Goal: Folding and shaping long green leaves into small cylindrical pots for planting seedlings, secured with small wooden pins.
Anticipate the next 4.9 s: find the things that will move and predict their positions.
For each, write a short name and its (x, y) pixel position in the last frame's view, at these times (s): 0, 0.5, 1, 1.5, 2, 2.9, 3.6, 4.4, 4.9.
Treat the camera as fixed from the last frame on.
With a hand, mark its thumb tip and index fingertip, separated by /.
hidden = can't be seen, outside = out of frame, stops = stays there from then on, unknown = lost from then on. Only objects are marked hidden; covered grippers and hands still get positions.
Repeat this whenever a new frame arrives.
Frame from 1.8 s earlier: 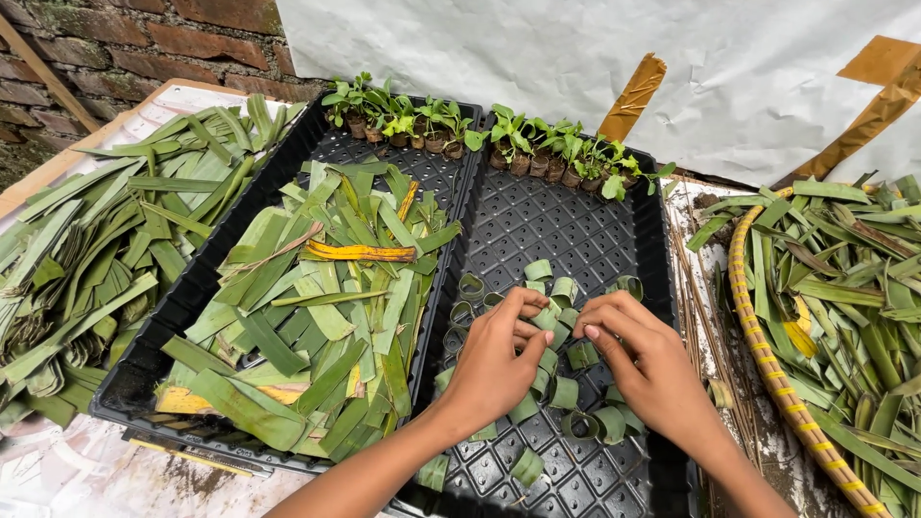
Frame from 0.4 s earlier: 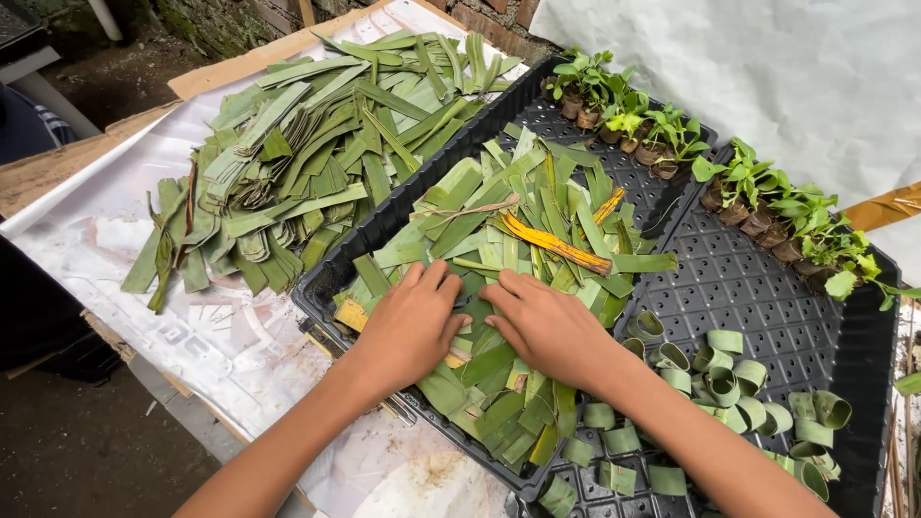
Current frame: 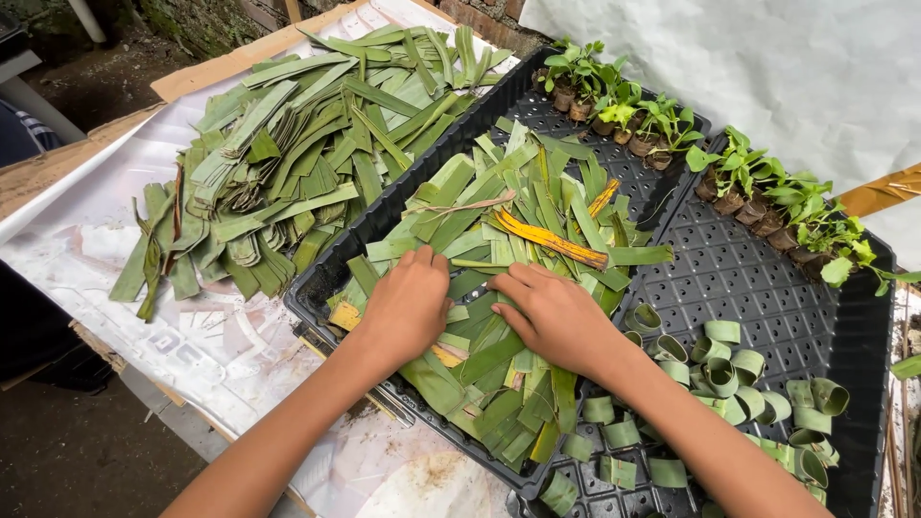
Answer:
green leaf strip: (492, 357) (492, 357) (580, 321) (809, 409) (813, 428) (775, 423) (782, 417) (860, 438) (814, 393)
left hand: (442, 303)/(435, 280) (447, 290)/(443, 289) (532, 350)/(525, 368) (788, 463)/(776, 468) (820, 452)/(821, 447) (772, 402)/(807, 424) (775, 410)/(801, 403) (890, 471)/(875, 455) (848, 415)/(839, 416)
right hand: (499, 305)/(498, 297) (535, 303)/(515, 288) (648, 364)/(632, 333) (897, 426)/(908, 436) (900, 466)/(873, 455) (815, 449)/(829, 436) (789, 462)/(821, 433) (884, 465)/(879, 480) (890, 467)/(830, 433)

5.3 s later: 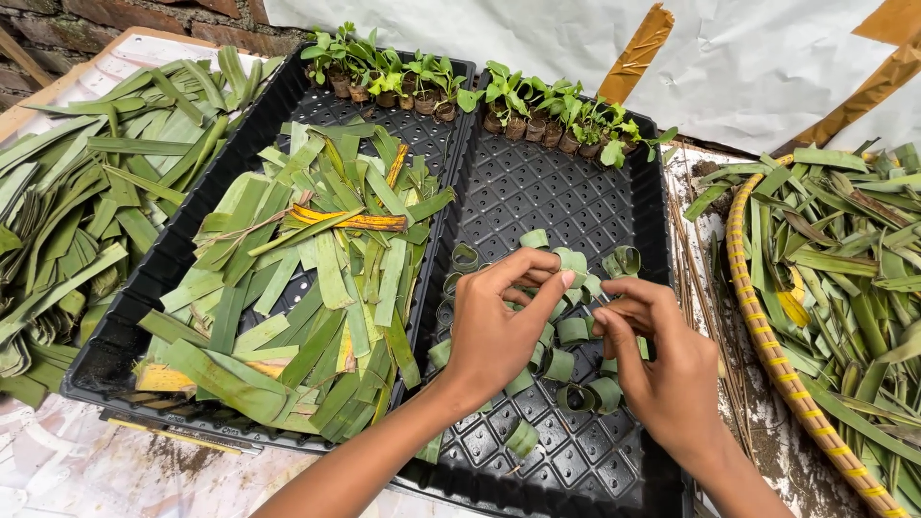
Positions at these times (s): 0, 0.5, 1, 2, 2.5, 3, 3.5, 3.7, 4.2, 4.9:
green leaf strip: (571, 265) (584, 279) (587, 281) (585, 297) (585, 289) (579, 299) (588, 291) (590, 289) (589, 290) hidden
left hand: (567, 276)/(573, 281) (581, 293)/(579, 295) (586, 301)/(583, 300) (573, 319)/(587, 319) (573, 296)/(580, 305) (571, 300)/(580, 308) (568, 306)/(580, 321) (572, 310)/(588, 303) (575, 304)/(591, 304) (556, 330)/(556, 323)
right hand: (601, 316)/(609, 289) (603, 309)/(599, 305) (605, 315)/(600, 317) (601, 318)/(595, 322) (600, 314)/(590, 322) (591, 319)/(585, 334) (598, 311)/(596, 326) (596, 309)/(596, 324) (595, 312)/(595, 329) (680, 325)/(697, 327)

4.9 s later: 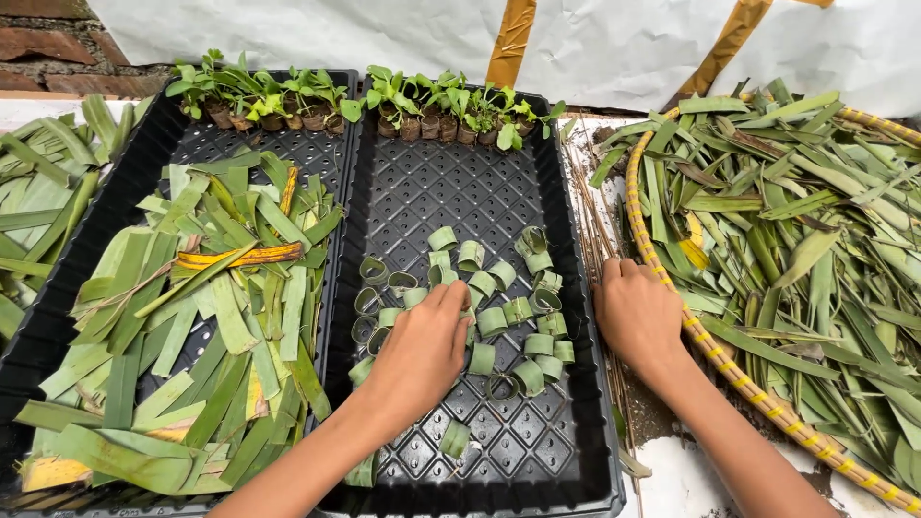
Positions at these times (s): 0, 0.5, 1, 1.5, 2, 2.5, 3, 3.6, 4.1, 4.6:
long thin wooden stick: hidden (649, 382) (650, 218) (585, 285) (577, 308) (529, 296) (503, 306) (497, 303) (490, 306) (470, 309)
left hand: (468, 323)/(468, 316) (470, 324)/(463, 316) (475, 279)/(467, 245) (411, 280)/(427, 269) (422, 371)/(443, 361) (186, 337)/(211, 329) (167, 368)/(191, 354) (164, 351)/(164, 328) (155, 357)/(98, 322) (164, 350)/(150, 332)
right hand: (600, 289)/(616, 287) (615, 275)/(620, 278) (656, 237)/(645, 248) (600, 297)/(582, 299) (530, 336)/(534, 338) (363, 305)/(379, 292) (274, 397)/(246, 376) (230, 322)/(206, 317) (208, 336)/(191, 316) (192, 348)/(167, 324)

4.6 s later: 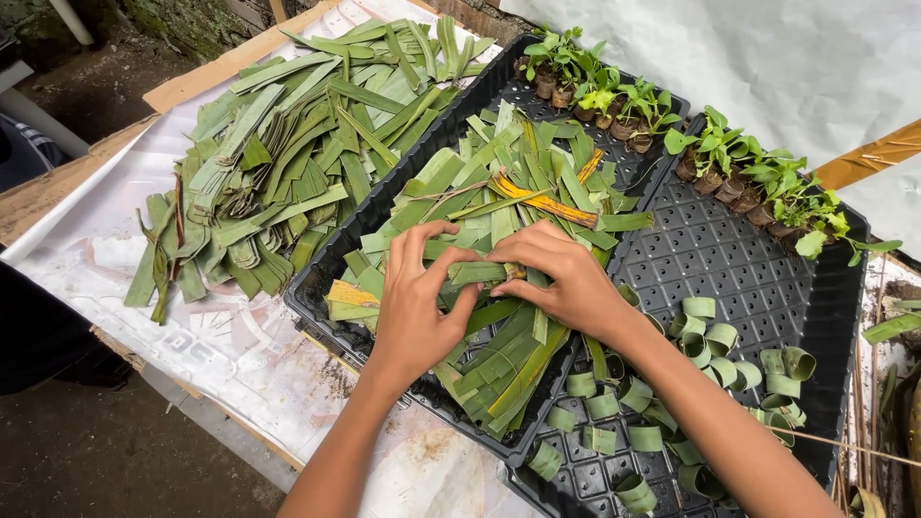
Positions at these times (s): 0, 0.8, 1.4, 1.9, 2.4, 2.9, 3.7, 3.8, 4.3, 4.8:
green leaf strip: hidden (494, 334) (489, 265) (537, 281) (533, 284) (534, 286) (524, 294) (522, 292) (524, 279) (671, 355)
long thin wooden stick: (813, 439) (840, 447) (857, 455) (851, 442) (854, 431) (848, 429) (848, 399) (839, 400) (853, 424) outside
left hand: (474, 282)/(479, 264) (490, 307)/(496, 300) (479, 310)/(477, 280) (524, 339)/(518, 303) (520, 332)/(508, 304) (523, 337)/(506, 306) (521, 339)/(498, 315) (518, 338)/(502, 317) (523, 316)/(501, 305) (653, 376)/(666, 351)
right hand: (492, 291)/(487, 263) (512, 332)/(499, 311) (549, 345)/(527, 334) (543, 282)/(561, 291) (548, 289)/(557, 301) (566, 262)/(572, 250) (560, 273)/(564, 253) (551, 283)/(568, 236) (563, 271)/(572, 273) (730, 325)/(744, 319)

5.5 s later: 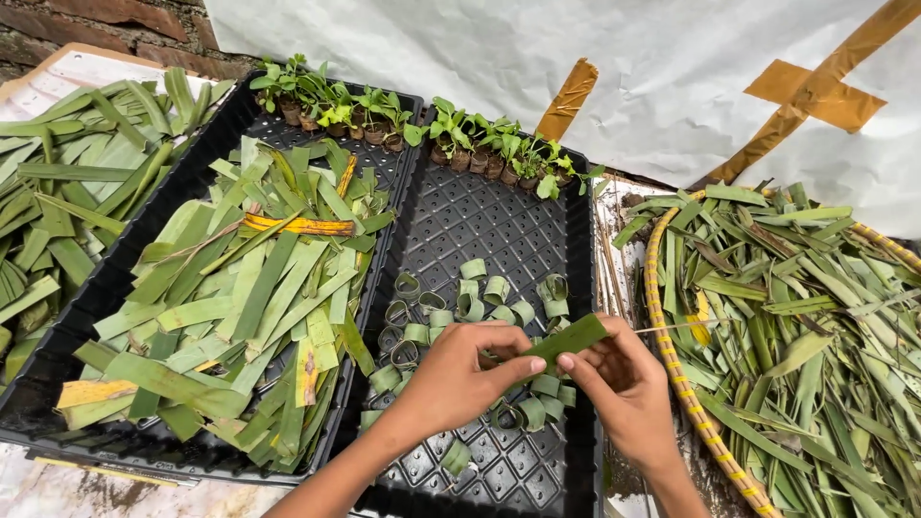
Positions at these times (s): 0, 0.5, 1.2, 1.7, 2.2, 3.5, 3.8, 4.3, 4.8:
green leaf strip: (564, 342) (540, 364) (500, 382) (501, 382) (501, 361) (535, 366) (534, 355) (528, 339) (522, 328)
long thin wooden stick: (659, 328) (671, 318) (643, 322) (632, 327) (628, 328) (649, 330) (660, 325) (645, 327) (641, 327)
left hand: (543, 365)/(537, 378) (538, 365)/(539, 366) (541, 348)/(538, 350) (540, 349)/(535, 354) (535, 335)/(531, 340) (533, 323)/(542, 343) (542, 344)/(543, 334) (524, 327)/(526, 346) (516, 322)/(521, 322)
right hand: (566, 363)/(568, 336) (590, 340)/(600, 326) (550, 362)/(550, 353) (539, 366)/(541, 366) (532, 356)/(531, 344) (560, 351)/(551, 346) (563, 349)/(559, 321) (549, 337)/(549, 310) (511, 379)/(526, 324)

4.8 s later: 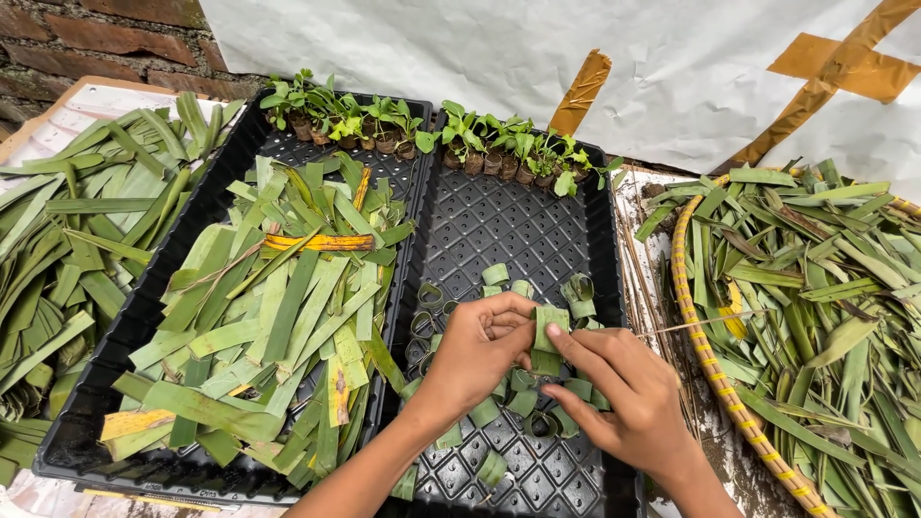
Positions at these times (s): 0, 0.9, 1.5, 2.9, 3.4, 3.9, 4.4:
green leaf strip: (550, 334) (597, 336) (548, 307) (542, 333) (547, 345) stops
long thin wooden stick: (676, 328) (683, 330) (665, 332) (701, 438) (706, 445) (693, 444) (695, 450)
left hand: (543, 327)/(549, 327) (581, 368)/(586, 347) (540, 310)/(541, 315) (541, 345)/(539, 343) (554, 370)/(552, 365) (542, 359)/(541, 356) (546, 370)/(546, 361)
right hand: (543, 387)/(555, 330) (601, 354)/(606, 362) (544, 358)/(545, 346) (573, 362)/(557, 353) (573, 372)/(560, 366) (569, 371)/(551, 373) (564, 370)/(557, 376)

